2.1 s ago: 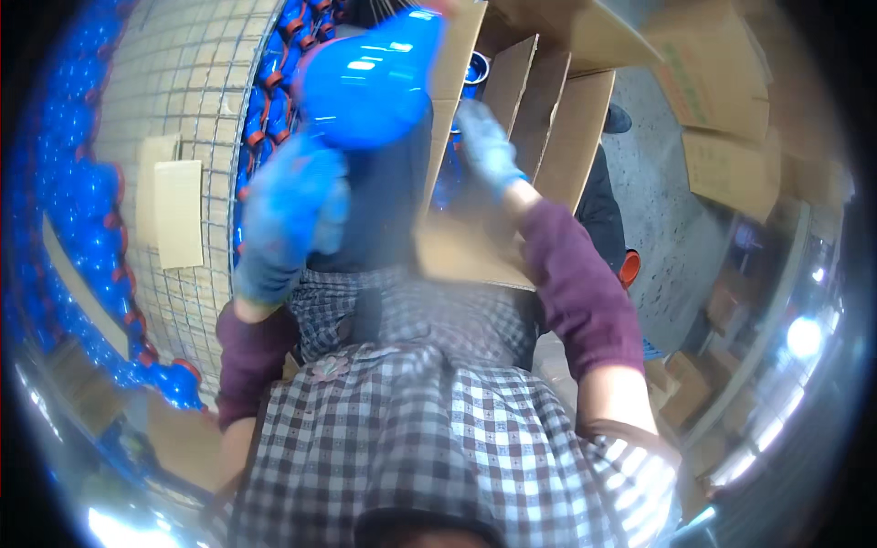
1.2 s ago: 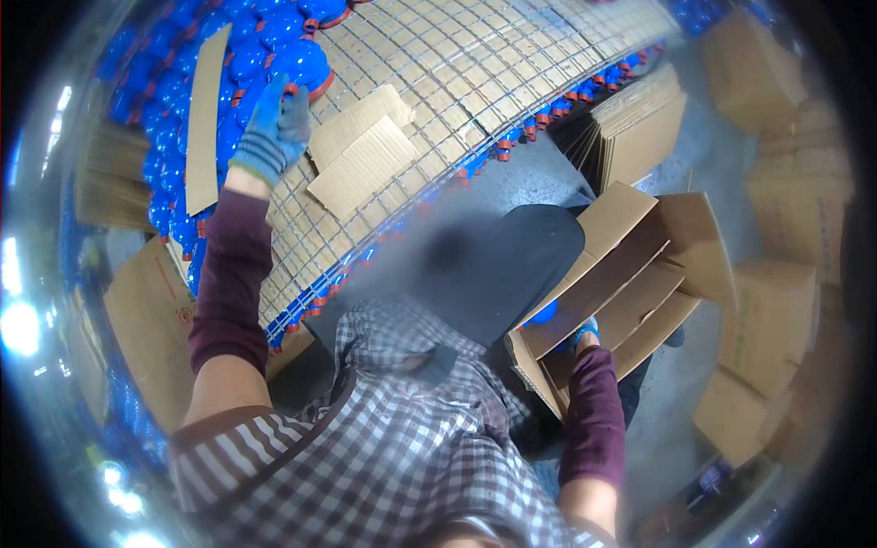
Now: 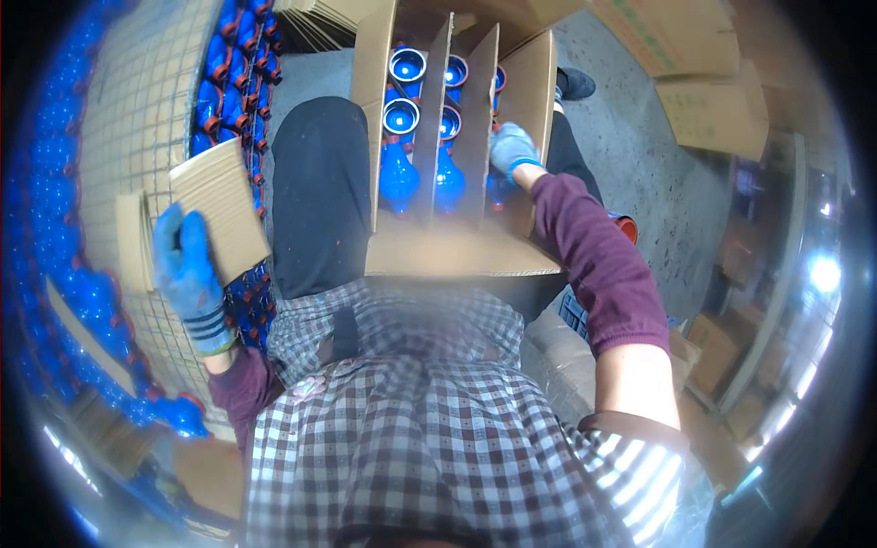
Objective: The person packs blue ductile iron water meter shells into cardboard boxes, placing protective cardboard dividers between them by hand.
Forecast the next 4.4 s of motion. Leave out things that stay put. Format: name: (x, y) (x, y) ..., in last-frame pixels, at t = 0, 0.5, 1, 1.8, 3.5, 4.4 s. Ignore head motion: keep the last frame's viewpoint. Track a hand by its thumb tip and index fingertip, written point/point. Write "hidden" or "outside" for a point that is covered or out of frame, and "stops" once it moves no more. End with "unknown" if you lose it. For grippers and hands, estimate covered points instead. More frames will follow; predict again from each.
stack of small cardboard dividers: (222, 212) (497, 101) hidden hidden hidden hidden
stack of small cardboard dividers: (133, 240) (133, 240) (137, 218) (337, 90) (155, 388) (404, 215)
blue water meter shell: hidden hidden (98, 296) hidden (378, 78) (398, 105)
left hand: (197, 223)/(183, 211) (467, 107)/(455, 79) (159, 232)/(122, 234) (345, 98)/(360, 79) (153, 354)/(143, 344) (375, 163)/(384, 140)
right hand: (479, 137)/(494, 136) (521, 136)/(509, 104) (481, 143)/(483, 124) (457, 129)/(460, 116) (412, 23)/(386, 31) (493, 36)/(467, 29)

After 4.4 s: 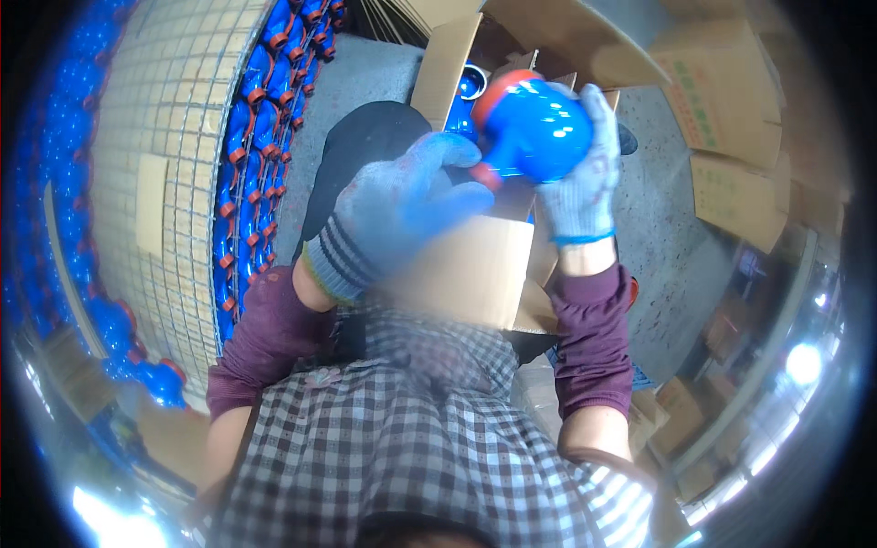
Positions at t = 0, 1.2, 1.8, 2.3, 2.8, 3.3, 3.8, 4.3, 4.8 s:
stack of small cardboard dividers: (463, 271) (194, 404) (473, 311) (368, 153) (499, 108) (509, 94) (466, 75) (510, 77) hidden
blue water meter shell: (534, 130) hidden hidden (506, 156) stops
blue water meter shell: (164, 381) (167, 373) (632, 257) (572, 136) hidden hidden hidden hidden hidden
left hand: (442, 204)/(458, 185) (190, 407)/(188, 398) (427, 208)/(406, 154) (358, 197)/(329, 140) (467, 119)/(484, 106) (495, 104)/(506, 89) (470, 83)/(479, 78) (450, 110)/(438, 71) (193, 21)/outside
right hand: (587, 104)/(561, 85) (487, 119)/(497, 119) (619, 167)/(582, 136) (552, 116)/(562, 121) (548, 124)/(551, 125) (561, 125)/(563, 117) (536, 106)/(554, 95) (526, 103)/(536, 84) (460, 109)/(469, 96)

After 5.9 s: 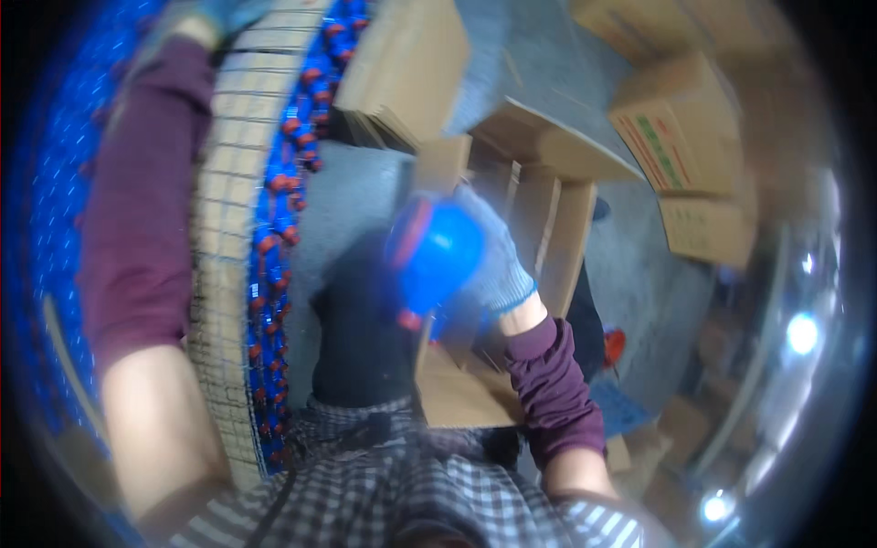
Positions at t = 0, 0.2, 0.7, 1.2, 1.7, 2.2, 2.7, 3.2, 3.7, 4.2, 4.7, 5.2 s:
blue water meter shell: (436, 253) (509, 213) (475, 170) (472, 197) stops
blue water meter shell: hidden hidden (224, 72) (421, 293) (552, 201) (534, 209) (518, 216) (518, 216) (518, 216) (518, 216) (518, 216) hidden
blue water meter shell: hidden hidden hidden hidden outside outside (556, 330) (602, 222) (555, 218) (551, 218) stops
long cardboard strips: (68, 377) (68, 377) (68, 377) (68, 377) (68, 377) (68, 377) (68, 377) (68, 377) (68, 377) (70, 362) (184, 257) (418, 248)
left hand: (263, 1)/(278, 0) outside (195, 93)/(181, 100) (412, 301)/(404, 290) outside outside (549, 287)/(555, 275) (574, 276)/(567, 266) (558, 322)/(566, 301) (112, 411)/(88, 412) (208, 363)/(240, 309) (417, 301)/(426, 288)
right hand: (451, 230)/(435, 202) (534, 201)/(538, 174) (470, 159)/(481, 162) (446, 288)/(444, 228) (563, 193)/(572, 183) (496, 183)/(505, 184) (535, 325)/(508, 299) (623, 212)/(627, 208) (531, 171)/(538, 172) (533, 199)/(539, 189) (522, 284)/(531, 262) (526, 296)/(540, 284)

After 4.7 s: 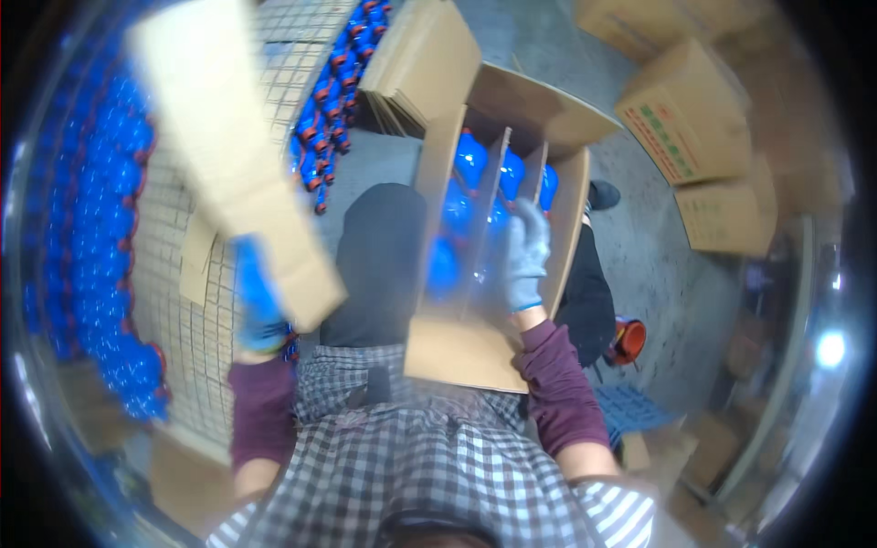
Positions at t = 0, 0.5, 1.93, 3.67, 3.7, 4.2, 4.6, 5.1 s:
long cardboard strips: (233, 158) (429, 202) (474, 176) stops
long cardboard strip: hidden (517, 211) (510, 191) stops
blue water meter shell: hidden hidden (150, 390) (505, 268) (510, 267) (497, 282) stops
blue water meter shell: hidden hidden (148, 353) (438, 285) (433, 275) (454, 270) stops
blue water meter shell: hidden hidden hidden (112, 229) (112, 229) (123, 210) (194, 256) (562, 292)
few small cardboard dividers: (197, 258) (197, 258) (197, 258) (197, 258) (197, 258) (197, 258) (197, 258) (213, 194)
left hand: (228, 244)/(266, 217) (424, 248)/(435, 243) (173, 396)/(188, 388) (404, 287)/(435, 276) (374, 269)/(404, 251) (124, 224)/(138, 218) (220, 306)/(226, 303) (225, 204)/(203, 195)
right hand: (516, 226)/(525, 209) (525, 245)/(540, 240) (445, 260)/(449, 245) (535, 214)/(501, 207) (547, 216)/(515, 210) (508, 261)/(499, 252) (350, 235)/(346, 221) (618, 259)/(581, 241)

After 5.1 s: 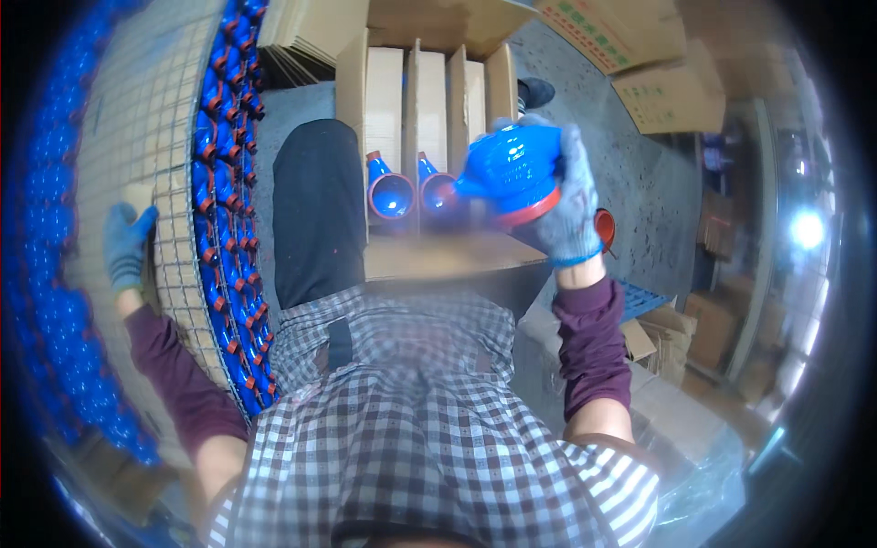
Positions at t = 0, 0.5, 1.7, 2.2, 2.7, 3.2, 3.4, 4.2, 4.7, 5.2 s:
blue water meter shell: (514, 170) (490, 187) (491, 197) stops
few small cardboard dividers: (137, 205) (132, 258) hidden hidden hidden hidden hidden hidden hidden hidden
stack of small cardboard dividers: hidden hidden hidden (628, 532) (629, 518) (628, 519) (632, 536) (317, 124) (148, 289) (245, 213)
left hand: (150, 210)/(128, 212) (143, 275)/(114, 266) (386, 154)/(388, 154) (382, 138)/(378, 141) (380, 135)/(374, 136) (380, 127)/(387, 129) (377, 119)/(398, 115) (321, 216)/(272, 146) (156, 302)/(118, 257) (233, 222)/(212, 155)
right hand: (569, 132)/(522, 122) (474, 145)/(481, 149) (488, 158)/(498, 138) (687, 511)/(684, 512) (637, 514)/(642, 513) (623, 516)/(631, 524) (635, 531)/(639, 539) (340, 186)/(375, 125) (174, 291)/(168, 228) (427, 168)/(411, 144)

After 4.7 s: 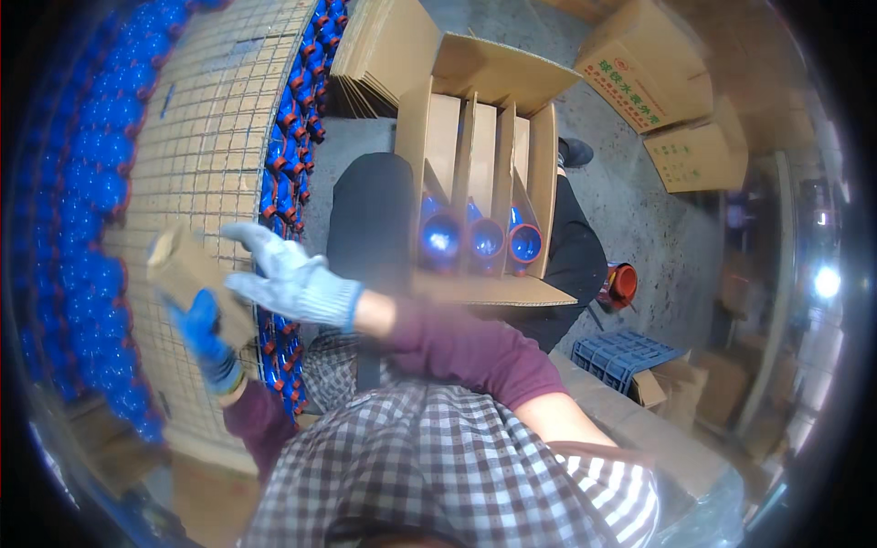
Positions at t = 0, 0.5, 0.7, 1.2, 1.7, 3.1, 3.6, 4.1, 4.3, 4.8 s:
stack of small cardboard dividers: (196, 281) (309, 229) (207, 253) (137, 230) (188, 313) (154, 150) (108, 175) (363, 281) (393, 206) (354, 174)
blue water meter shell: hidden hidden (90, 206) (99, 201) (161, 208) (443, 167) stops
blue water meter shell: hidden hidden (111, 155) (111, 155) (111, 155) (484, 104) (491, 186) (488, 181) stops
blue water meter shell: hidden hidden hidden hidden hidden hidden hidden (460, 168) (544, 148) (519, 192)
left hand: (213, 291)/(177, 243) (309, 232)/(290, 171) (225, 279)/(172, 247) (119, 220)/(134, 215) (162, 263)/(183, 255) (198, 168)/(218, 146) (132, 164)/(142, 150) (371, 213)/(387, 204) (405, 232)/(388, 177) (370, 170)/(366, 140)
right hand: (234, 284)/(235, 228) (473, 211)/(461, 189) (519, 175)/(522, 162) (487, 194)/(491, 177) (246, 182)/(242, 158) (538, 93)/(521, 87) (480, 159)/(487, 161) (489, 120)/(459, 112) (562, 121)/(558, 117) (508, 160)/(513, 160)

